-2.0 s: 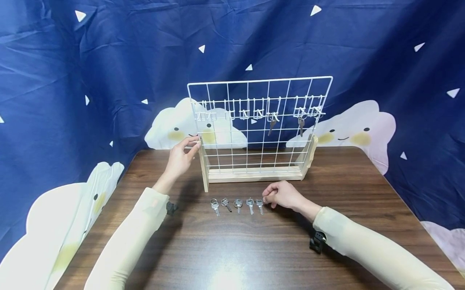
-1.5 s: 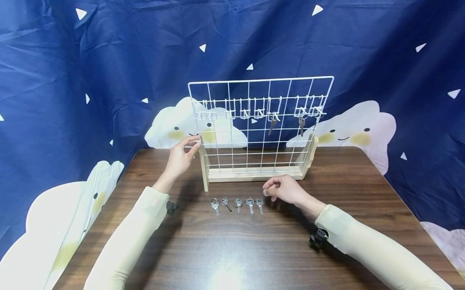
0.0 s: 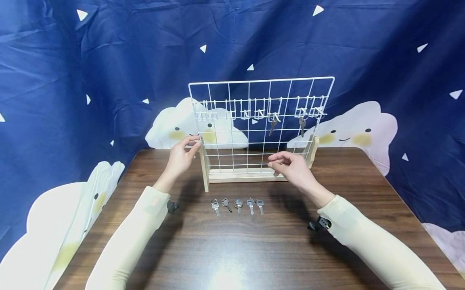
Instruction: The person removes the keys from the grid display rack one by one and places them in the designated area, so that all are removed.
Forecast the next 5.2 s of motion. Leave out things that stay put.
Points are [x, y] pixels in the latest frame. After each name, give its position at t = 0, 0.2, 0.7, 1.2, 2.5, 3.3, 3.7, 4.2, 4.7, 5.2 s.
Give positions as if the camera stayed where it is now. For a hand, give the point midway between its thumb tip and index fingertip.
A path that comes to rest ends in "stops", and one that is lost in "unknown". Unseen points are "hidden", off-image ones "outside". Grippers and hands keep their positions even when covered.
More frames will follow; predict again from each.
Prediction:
silver key with ring: [274, 124] [274, 124] [274, 124] [274, 124] [271, 126] [271, 128] [270, 129] [275, 130] [279, 132] [281, 133]
right hand: [274, 162] [275, 159] [277, 151] [277, 139] [279, 126] [278, 127] [277, 126] [280, 129] [286, 131] [288, 133]

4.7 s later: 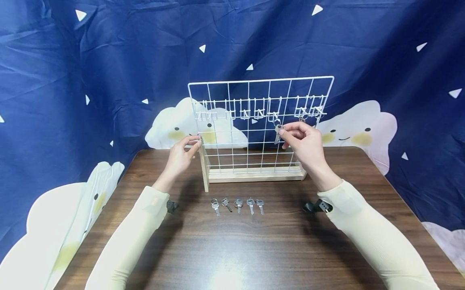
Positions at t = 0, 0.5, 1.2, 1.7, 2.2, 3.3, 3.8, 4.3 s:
silver key with ring: [278, 132] [281, 133] [279, 146] [275, 161] [272, 172] [269, 191] [268, 200] [269, 202]
right hand: [286, 130] [288, 132] [287, 143] [283, 158] [279, 169] [276, 189] [275, 197] [276, 200]

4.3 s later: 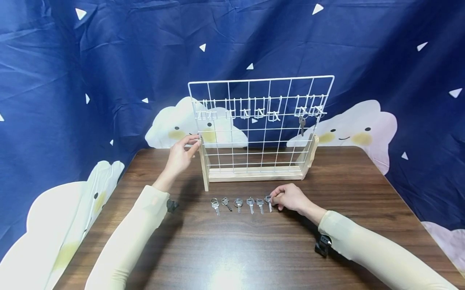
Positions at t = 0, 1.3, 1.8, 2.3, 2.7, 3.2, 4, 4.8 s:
right hand: [276, 200] [280, 193] [285, 183] [291, 171] [294, 165] [300, 156] [307, 140] [310, 128]

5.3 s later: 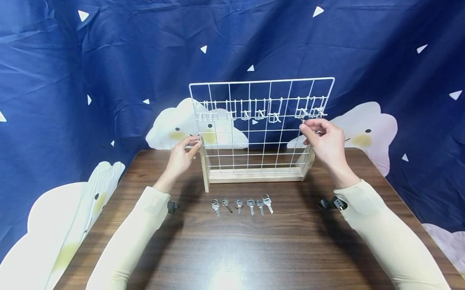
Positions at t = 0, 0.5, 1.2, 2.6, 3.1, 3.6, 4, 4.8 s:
silver key with ring: [302, 127] [298, 127] [301, 130] [303, 144] [296, 157] [291, 167] [285, 176] [278, 191]
right hand: [307, 125] [306, 124] [310, 127] [311, 144] [304, 155] [298, 165] [293, 172] [286, 189]

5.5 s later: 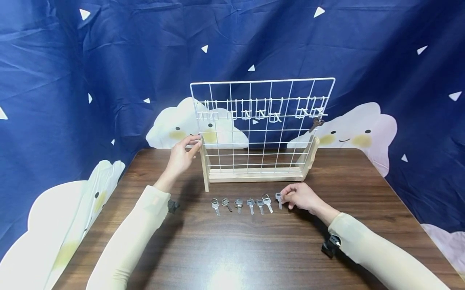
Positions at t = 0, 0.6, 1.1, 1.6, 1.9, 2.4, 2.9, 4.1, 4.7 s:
right hand: [287, 198] [287, 199] [287, 198] [290, 192] [293, 186] [295, 177] [301, 168] [322, 137] [326, 127]

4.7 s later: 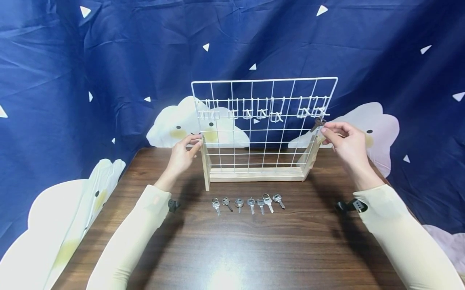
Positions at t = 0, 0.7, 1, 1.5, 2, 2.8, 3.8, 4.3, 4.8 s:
silver key with ring: [319, 124] [318, 125] [320, 126] [323, 128] [326, 130] [314, 146] [300, 170] [295, 181] [292, 190]
right hand: [328, 127] [326, 123] [327, 124] [331, 126] [336, 126] [319, 145] [307, 165] [302, 177] [300, 186]

